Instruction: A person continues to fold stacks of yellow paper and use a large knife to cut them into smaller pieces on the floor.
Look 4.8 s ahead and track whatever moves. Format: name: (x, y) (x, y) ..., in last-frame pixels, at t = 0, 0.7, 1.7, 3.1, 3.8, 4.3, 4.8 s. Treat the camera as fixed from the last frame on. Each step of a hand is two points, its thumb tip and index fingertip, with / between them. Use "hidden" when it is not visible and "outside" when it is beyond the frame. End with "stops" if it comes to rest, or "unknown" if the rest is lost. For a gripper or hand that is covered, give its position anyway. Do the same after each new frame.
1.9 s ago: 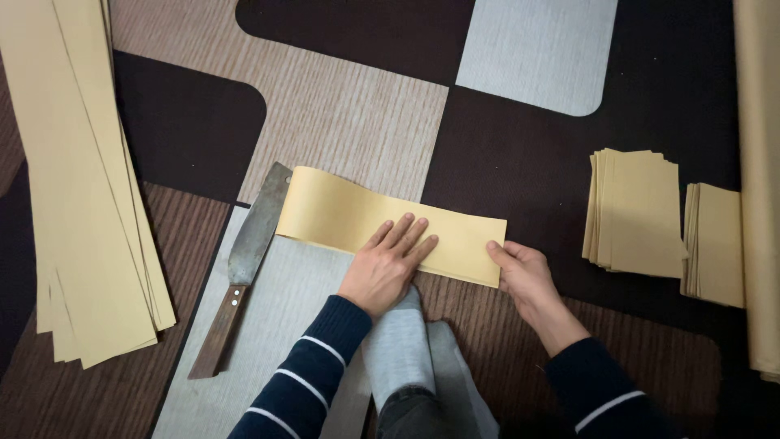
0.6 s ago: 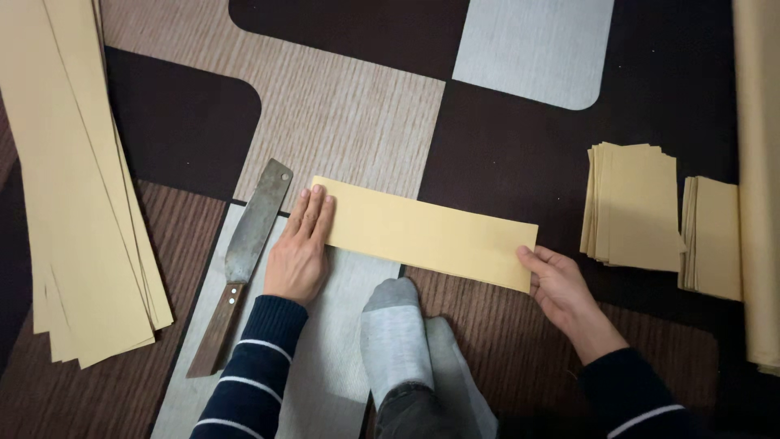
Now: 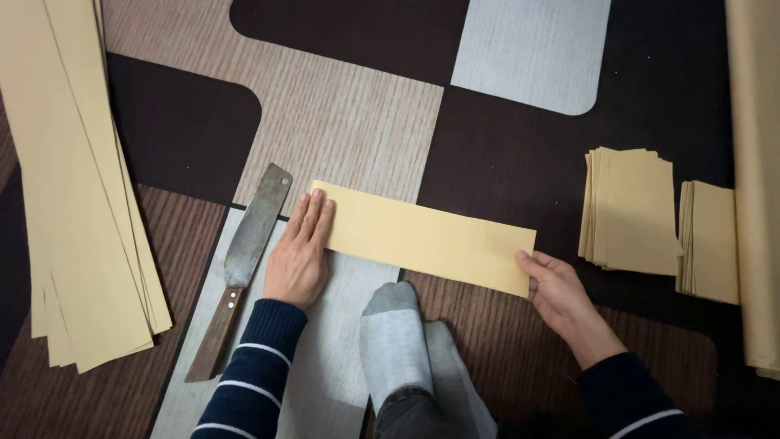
bunch of yellow paper strips: (422, 239) (447, 239) (448, 245) (465, 261) (491, 255) (483, 255) (531, 236)
left hand: (313, 245)/(332, 201) (330, 239)/(352, 205) (342, 238)/(351, 200) (435, 216)/(433, 206) (415, 214)/(422, 196) (399, 206)/(409, 207) (243, 308)/(219, 299)
right hand: (519, 253)/(511, 254) (546, 255)/(540, 256) (547, 259)/(542, 258) (468, 263)/(462, 223) (491, 241)/(488, 247) (476, 242)/(478, 248) (536, 215)/(516, 226)

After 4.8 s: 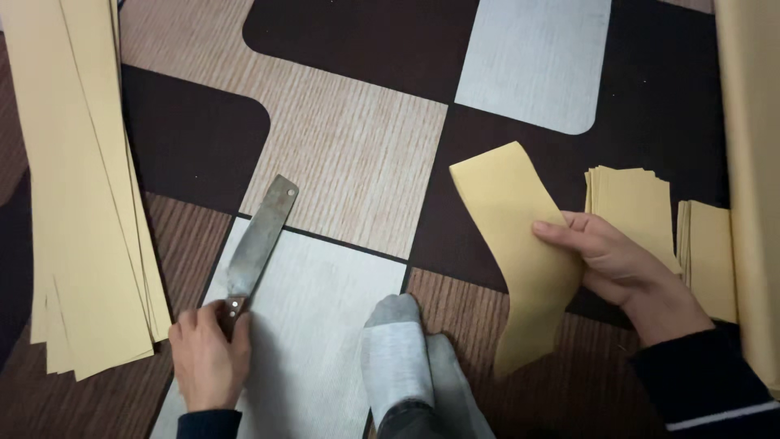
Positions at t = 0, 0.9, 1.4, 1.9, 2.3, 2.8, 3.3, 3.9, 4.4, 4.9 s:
large knife with wooden handle: (246, 271) (357, 259) (399, 229) (366, 228) (392, 220) (391, 220) (325, 184) (247, 220) stops
bunch of yellow paper strips: (530, 250) (548, 241) (512, 243) (527, 236) (512, 246) (517, 262) (528, 279) (483, 254) (473, 252) (471, 251)
left hand: (245, 316)/(220, 307) (321, 304)/(306, 270) (377, 269)/(357, 235) (344, 265)/(320, 225) (372, 256)/(350, 220) (369, 256)/(349, 222) (300, 229)/(286, 208) (407, 245)/(397, 229) (412, 224)/(416, 229) (405, 223)/(403, 226)
right hand: (535, 229)/(516, 240) (563, 222)/(537, 228) (521, 240)/(505, 237) (539, 233)/(526, 234) (520, 246)/(509, 245) (527, 258)/(515, 256) (540, 276)/(534, 284) (475, 241)/(480, 234) (499, 206)/(480, 214) (493, 211)/(484, 213)

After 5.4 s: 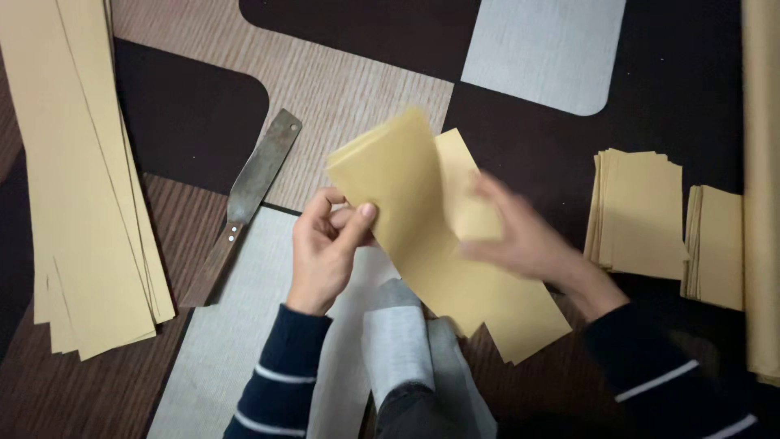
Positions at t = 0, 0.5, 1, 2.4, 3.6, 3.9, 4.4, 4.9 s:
bunch of yellow paper strips: (408, 219) (374, 208) (378, 238) (373, 238) (401, 233) (402, 232) (407, 234) (399, 236)
left hand: (370, 208)/(363, 199) (274, 204)/(272, 206) (310, 235)/(300, 236) (274, 229)/(282, 228) (422, 275)/(442, 251) (421, 278)/(441, 253) (392, 262)/(406, 226) (361, 246)/(371, 212)
right hand: (467, 252)/(476, 176) (504, 244)/(491, 236) (480, 251)/(482, 241) (479, 245)/(478, 245) (459, 220)/(450, 235) (446, 233)/(447, 236) stops

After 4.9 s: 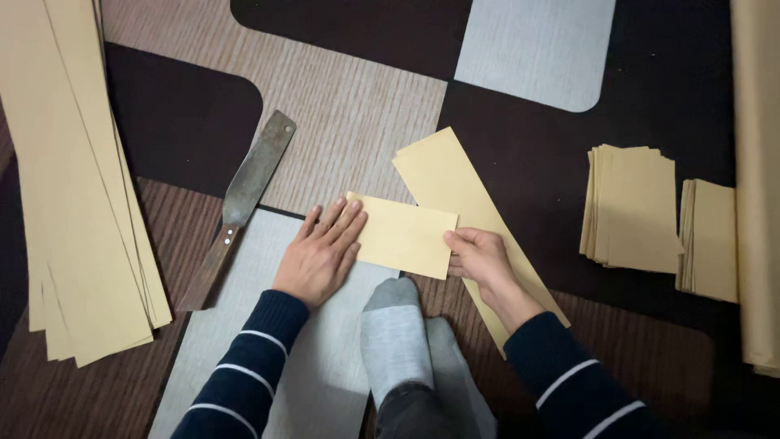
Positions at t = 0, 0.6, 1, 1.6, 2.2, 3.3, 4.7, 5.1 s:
large knife with wooden handle: (239, 205) (239, 205) (239, 205) (239, 205) (239, 205) (360, 246) (367, 236) (381, 229)
bunch of yellow paper strips: (396, 235) (394, 236) (398, 230) (415, 211) (455, 267) (535, 232) (525, 246) (511, 253)
left hand: (359, 246)/(368, 212) (352, 238)/(363, 202) (347, 227)/(362, 196) (369, 189)/(343, 171) (424, 219)/(432, 220) (327, 289)/(314, 260) (339, 266)/(322, 239) (355, 263)/(336, 230)
right hand: (444, 232)/(443, 234) (443, 233)/(443, 234) (445, 231)/(445, 233) (468, 224)/(466, 221) (455, 268)/(456, 267) (546, 225)/(514, 224) (531, 241)/(520, 241) (517, 248)/(506, 250)

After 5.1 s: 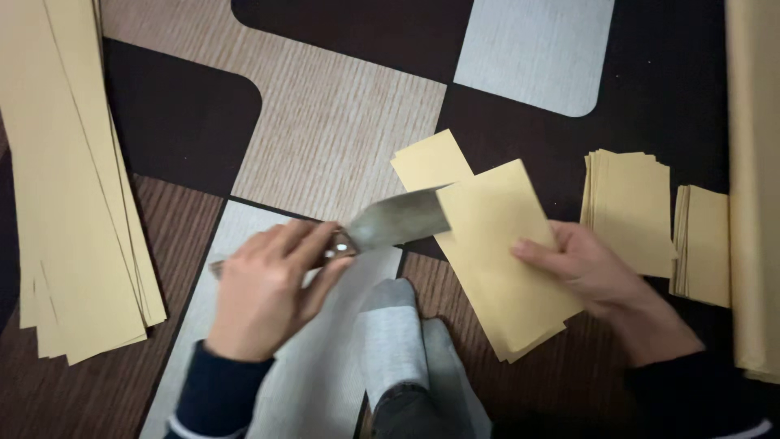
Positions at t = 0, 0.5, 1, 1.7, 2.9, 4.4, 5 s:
large knife with wooden handle: (380, 227) (379, 224) (301, 173) (207, 235) stops
bunch of yellow paper strips: (508, 254) (510, 263) (538, 278) (630, 212) stops
bunch of yellow paper strips: (453, 232) (453, 232) (453, 232) (453, 232) (455, 229) (394, 229) (395, 230)
left hand: (353, 261)/(335, 228) (354, 255)/(337, 225) (275, 216)/(265, 204) (251, 238)/(212, 216) (376, 172)/(361, 157) (305, 211)/(307, 211) (307, 224)/(306, 219)
right hand: (514, 249)/(504, 250) (513, 254)/(503, 262) (534, 271)/(523, 276) (654, 207)/(703, 195) (509, 303)/(517, 294) (488, 246)/(486, 250) (492, 244)/(489, 248)

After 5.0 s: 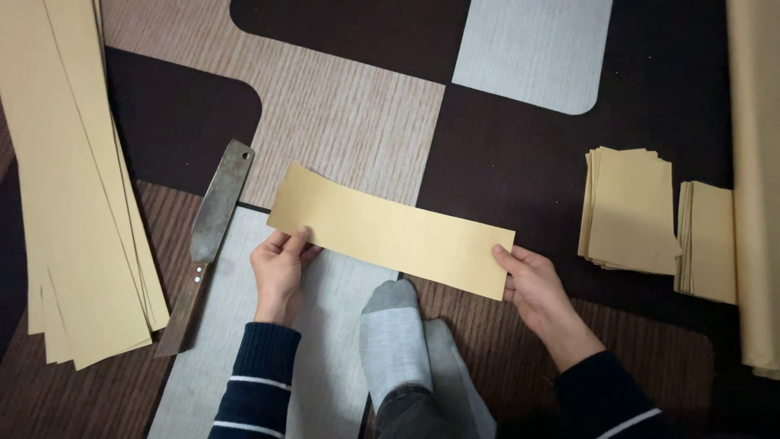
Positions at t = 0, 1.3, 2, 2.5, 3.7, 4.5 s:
bunch of yellow paper strips: (391, 235) (423, 240) (422, 240) (424, 241) (423, 243) (427, 234)
left hand: (307, 228)/(306, 224) (432, 279)/(451, 253) (431, 278)/(449, 255) (433, 279)/(451, 257) (374, 242)/(380, 227) (377, 225)/(392, 201)
right hand: (493, 246)/(489, 249) (458, 245)/(460, 243) (462, 243)/(459, 245) (464, 243)/(460, 245) (468, 244)/(465, 245) (470, 239)/(470, 240)

